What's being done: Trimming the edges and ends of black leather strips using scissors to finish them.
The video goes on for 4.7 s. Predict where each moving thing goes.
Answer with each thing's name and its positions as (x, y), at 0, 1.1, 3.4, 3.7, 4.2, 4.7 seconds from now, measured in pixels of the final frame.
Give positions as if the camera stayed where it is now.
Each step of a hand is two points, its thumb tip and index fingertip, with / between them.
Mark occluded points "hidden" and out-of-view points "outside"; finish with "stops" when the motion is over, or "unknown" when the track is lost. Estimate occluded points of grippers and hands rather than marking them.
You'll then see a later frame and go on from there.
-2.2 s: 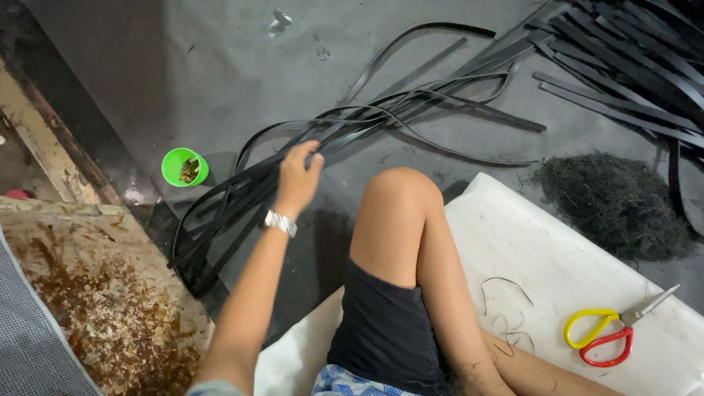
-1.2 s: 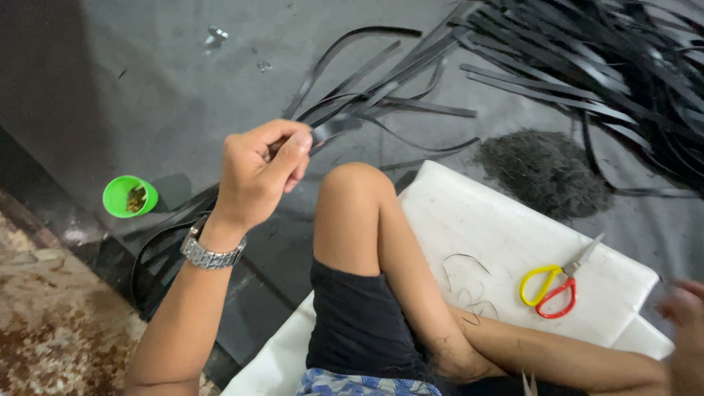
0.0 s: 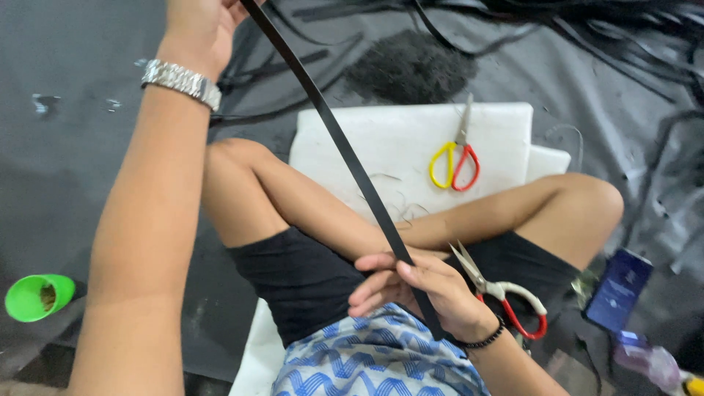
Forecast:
long black leather strip: (343, 148) (402, 226) hidden (380, 175) (367, 195) (359, 212)
left hand: outside (304, 134)/(323, 132) (277, 15)/outside (380, 186)/(392, 188) (387, 255)/(394, 243) (374, 272)/(387, 271)
right hand: (403, 263)/(360, 263) (507, 338)/(488, 350) (492, 90)/(411, 102) (417, 218)/(378, 222) (412, 279)/(398, 290) (400, 314)/(390, 314)

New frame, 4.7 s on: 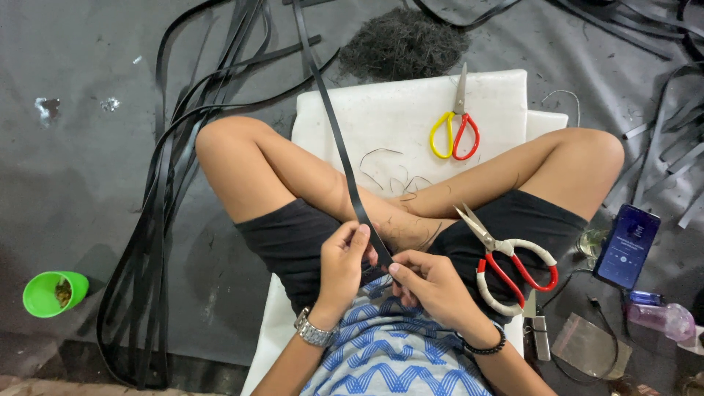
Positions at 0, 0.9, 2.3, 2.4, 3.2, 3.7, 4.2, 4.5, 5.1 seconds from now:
long black leather strip: (349, 176) (354, 180) (355, 191) (355, 192) (338, 183) (326, 184) (345, 192) (347, 196) (348, 200)
scissors with red, white-wrapped handles: (500, 250) (500, 250) (500, 250) (500, 250) (493, 239) (488, 259) (441, 308) stops
left hand: (367, 231)/(379, 231) (378, 238)/(388, 228) (376, 241)/(398, 225) (378, 240)/(397, 226) (372, 247)/(374, 232) (375, 259)/(361, 218) (392, 270)/(379, 230) (394, 273)/(381, 235) (397, 276)/(381, 235)
right hand: (395, 270)/(385, 272) (409, 263)/(399, 281) (405, 281)/(403, 290) (410, 272)/(403, 290) (479, 258)/(483, 236) (489, 288)/(492, 248) (425, 322)/(435, 290) (421, 319)/(431, 288) (421, 317)/(432, 291)

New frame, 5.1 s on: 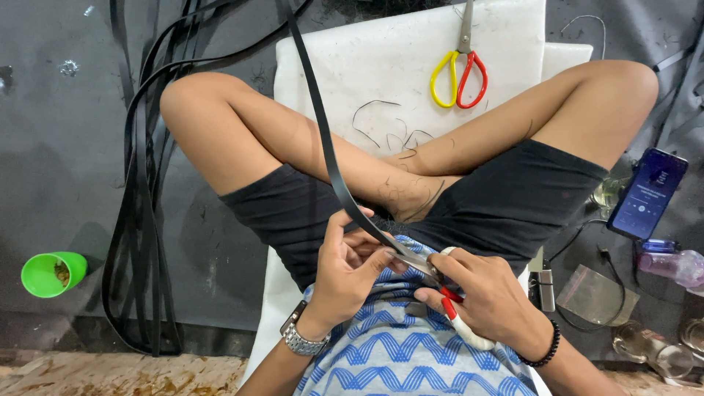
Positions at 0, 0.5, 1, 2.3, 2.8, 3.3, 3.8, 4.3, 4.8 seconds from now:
long black leather strip: (333, 174) (347, 185) (361, 196) (354, 194) (361, 203) (369, 203) (339, 197) (346, 202) (356, 204)
scissors with red, white-wrapped handles: (439, 279) (440, 280) (453, 274) (441, 285) (463, 277) (454, 286) (450, 294) (446, 290) (445, 288)
left hand: (391, 255)/(373, 211) (396, 260)/(380, 215) (408, 268)/(394, 221) (391, 257)/(384, 241) (397, 259)/(391, 243) (375, 236)/(377, 216) (370, 236)/(364, 221) (381, 249)/(374, 234) (390, 255)/(383, 238)
right hand: (419, 294)/(432, 266) (420, 295)/(433, 266) (431, 282)/(426, 267) (428, 295)/(435, 272) (447, 286)/(440, 275) (429, 286)/(429, 289) (425, 300)/(429, 275) (429, 288)/(438, 282) (431, 283)/(439, 276)

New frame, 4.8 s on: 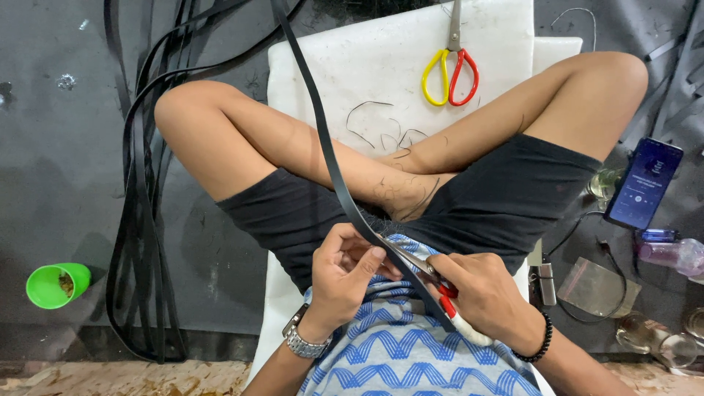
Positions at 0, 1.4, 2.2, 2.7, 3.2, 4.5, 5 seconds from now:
long black leather strip: (348, 205) (349, 207) (369, 209) (340, 209) (345, 208) (356, 207) (352, 210)
scissors with red, white-wrapped handles: (439, 286) (441, 281) (448, 271) (462, 284) (438, 277) (447, 257) (461, 278)
left hand: (383, 254)/(376, 238) (381, 247)/(377, 236) (386, 249)/(386, 238) (359, 233)/(354, 225) (372, 242)/(365, 236) (371, 230)/(370, 227) (377, 241)/(375, 231)
right hand: (426, 281)/(434, 274) (428, 277)/(438, 270) (422, 276)/(424, 275) (445, 291)/(447, 273) (426, 281)/(432, 271) (425, 261)/(426, 264) (439, 279)/(445, 257)

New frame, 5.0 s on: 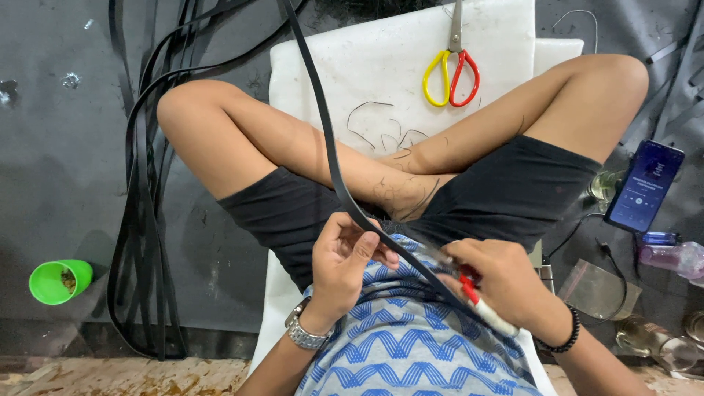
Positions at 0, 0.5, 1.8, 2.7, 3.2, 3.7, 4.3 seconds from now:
long black leather strip: (352, 209) (351, 211) (341, 209) (362, 214) (374, 215) (349, 207) (355, 209)
scissors with red, white-wrapped handles: (461, 277) (443, 278) (458, 284) (437, 279) (448, 275) (451, 271) (438, 276)
left hand: (377, 239)/(375, 229) (380, 243)/(375, 235) (362, 233)/(356, 229) (388, 253)/(385, 245) (391, 253)/(387, 247) (362, 229)/(363, 221) (381, 243)/(380, 234)
right hand: (438, 278)/(445, 257) (429, 275)/(443, 273) (441, 290)/(444, 271) (433, 278)/(436, 269) (426, 279)/(429, 277) (432, 277)/(441, 253) (429, 274)/(436, 267)

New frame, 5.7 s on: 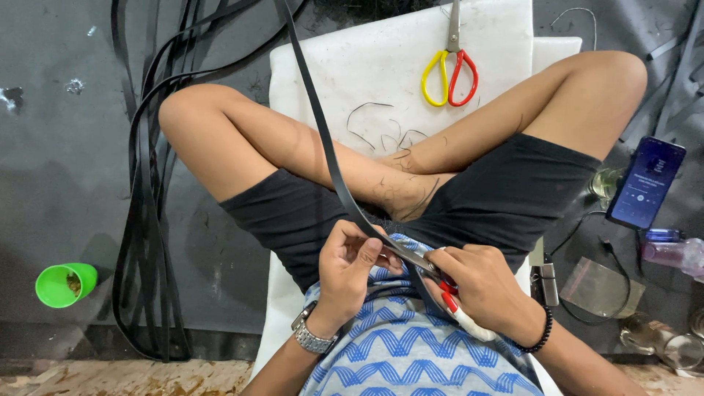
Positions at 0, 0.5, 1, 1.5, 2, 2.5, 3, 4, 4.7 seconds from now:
long black leather strip: (353, 210) (360, 214) (371, 218) (349, 216) (361, 218) (370, 222) (344, 216) (357, 217) (353, 216)
scissors with red, white-wrapped handles: (437, 275) (438, 277) (447, 279) (442, 278) (441, 279) (453, 268) (456, 266) (436, 277) (437, 276)
left hand: (380, 244)/(377, 238) (388, 249)/(386, 242) (387, 253)/(386, 249) (377, 245)/(371, 241) (389, 254)/(386, 250) (396, 259)/(390, 259) (352, 223)/(357, 223) (383, 250)/(381, 245) (378, 246)/(376, 238)
right hand: (425, 279)/(434, 267) (428, 274)/(437, 271) (424, 282)/(423, 277) (428, 285)/(435, 265) (433, 280)/(437, 267) (429, 271)/(429, 272) (439, 269)/(443, 250) (428, 276)/(435, 269) (424, 276)/(436, 270)

